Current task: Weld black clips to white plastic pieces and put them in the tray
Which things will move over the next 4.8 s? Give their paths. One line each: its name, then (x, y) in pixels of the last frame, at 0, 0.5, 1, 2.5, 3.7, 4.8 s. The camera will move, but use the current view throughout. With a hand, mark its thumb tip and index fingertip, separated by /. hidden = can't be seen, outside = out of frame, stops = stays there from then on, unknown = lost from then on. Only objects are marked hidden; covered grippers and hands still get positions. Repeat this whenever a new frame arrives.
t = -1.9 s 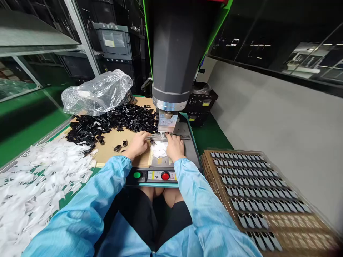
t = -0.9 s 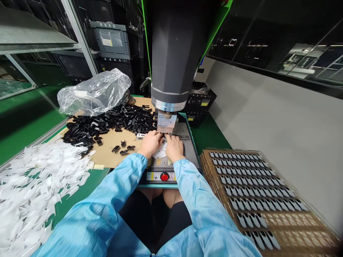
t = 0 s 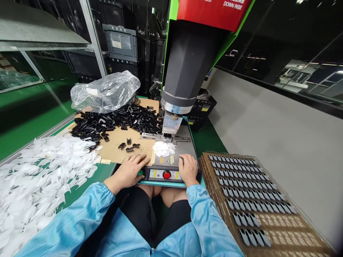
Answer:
black clip with white piece: (166, 136) (166, 136) (166, 136) (166, 136) (164, 134) (168, 175)
black clip with white piece: (169, 136) (169, 136) (169, 136) (169, 136) (169, 135) (173, 175)
white plastic piece: hidden hidden hidden (185, 153) hidden (176, 154)
left hand: (143, 173)/(150, 160) (139, 171)/(149, 158) (141, 171)/(149, 158) (142, 172)/(149, 158) (169, 136)/(168, 134) (170, 182)/(168, 175)
right hand: (181, 159)/(179, 156) (183, 162)/(182, 157) (176, 155)/(174, 152) (188, 153)/(186, 151) (169, 136)/(172, 133) (171, 178)/(174, 172)

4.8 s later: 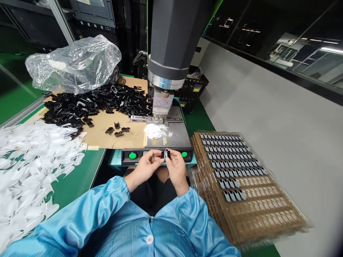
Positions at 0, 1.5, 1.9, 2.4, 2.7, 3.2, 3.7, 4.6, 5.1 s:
black clip with white piece: (162, 154) (160, 161) (159, 162) hidden hidden hidden (158, 160) (158, 162) hidden
black clip with white piece: (168, 153) (166, 159) (166, 159) (163, 157) (163, 156) (163, 157) (165, 159) (166, 161) (164, 159)
left hand: (165, 160)/(162, 154) (164, 163)/(166, 158) (164, 164)/(166, 160) (163, 157)/(166, 155) (163, 157)/(168, 154) (163, 158)/(168, 156) (164, 163)/(166, 157) (165, 164)/(166, 159) (163, 159)/(167, 160)
right hand: (166, 157)/(169, 151) (168, 159)/(167, 159) (169, 160)/(167, 160) (165, 161)/(166, 158) (165, 161)/(165, 159) (165, 161)/(165, 159) (169, 161)/(167, 159) (169, 162)/(169, 162) (164, 163)/(165, 161)

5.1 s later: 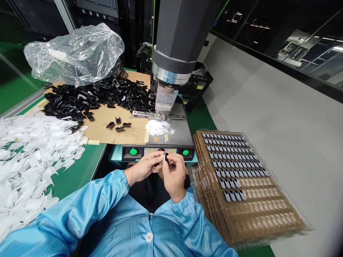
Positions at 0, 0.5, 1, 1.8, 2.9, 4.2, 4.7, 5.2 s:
black clip with white piece: hidden hidden hidden (161, 156) (161, 157) (164, 159) (193, 179) (248, 188)
black clip with white piece: (166, 156) (165, 158) (165, 157) (172, 158) (175, 159) (168, 165) (207, 188) hidden
left hand: (165, 156)/(169, 158) (164, 158)/(170, 154) (165, 157)/(170, 153) (164, 158)/(165, 147) (161, 154)/(167, 148) (167, 160)/(167, 154) (162, 160)/(160, 161) unknown
right hand: (166, 161)/(167, 159) (166, 162)/(168, 160) (165, 161)/(169, 157) (172, 160)/(173, 152) (172, 159)/(174, 152) (163, 162)/(167, 156) (190, 180)/(192, 172) (245, 190)/(247, 187)

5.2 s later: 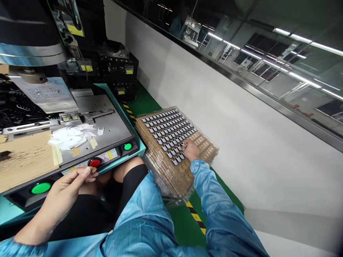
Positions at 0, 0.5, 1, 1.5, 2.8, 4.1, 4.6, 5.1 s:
white plastic piece: (100, 131) (100, 131) (100, 131) (100, 131) (105, 127) (108, 122) (86, 111) (76, 110)
white plastic piece: hidden hidden hidden hidden hidden (37, 145) (38, 131) (67, 111)
right hand: (184, 147)/(185, 144) (188, 146)/(189, 139) (187, 144)/(185, 139) (186, 144)/(185, 140) (104, 128)/(102, 125) (110, 123)/(110, 124) (88, 113)/(85, 111) (85, 120)/(74, 110)

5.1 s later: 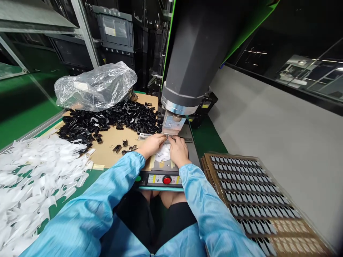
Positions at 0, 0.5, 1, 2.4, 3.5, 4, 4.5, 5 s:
black plastic clip: (117, 148) (121, 148) (124, 148) (165, 137) hidden hidden hidden hidden
black plastic clip: (132, 148) (133, 145) (134, 143) (173, 139) hidden (174, 138) (168, 137) (169, 137)
left hand: (164, 141)/(168, 140) (141, 144)/(145, 138) (122, 154)/(125, 153) (165, 142)/(166, 138) (162, 142)/(165, 138) stops
right hand: (172, 146)/(168, 137) (168, 146)/(166, 137) (132, 151)/(133, 146) (174, 143)/(171, 136) (180, 132)/(180, 127) (175, 140)/(173, 136) (170, 144)/(168, 134) (171, 146)/(170, 134)

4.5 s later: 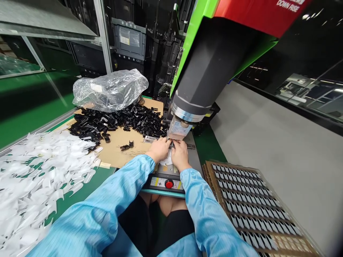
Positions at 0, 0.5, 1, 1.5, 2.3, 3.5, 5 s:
black plastic clip: hidden hidden (171, 141) hidden hidden hidden (166, 183)
black plastic clip: (173, 142) (174, 143) (175, 142) hidden hidden (178, 142) (174, 185)
left hand: (167, 148)/(170, 143) (167, 149)/(171, 142) (144, 178)/(153, 160) (141, 181)/(151, 160) (148, 185)/(153, 160) unknown
right hand: (174, 149)/(172, 140) (175, 151)/(175, 139) (197, 187)/(196, 173) (198, 191)/(195, 174) (194, 192)/(195, 173) (175, 143)/(176, 142) (173, 189)/(174, 182)

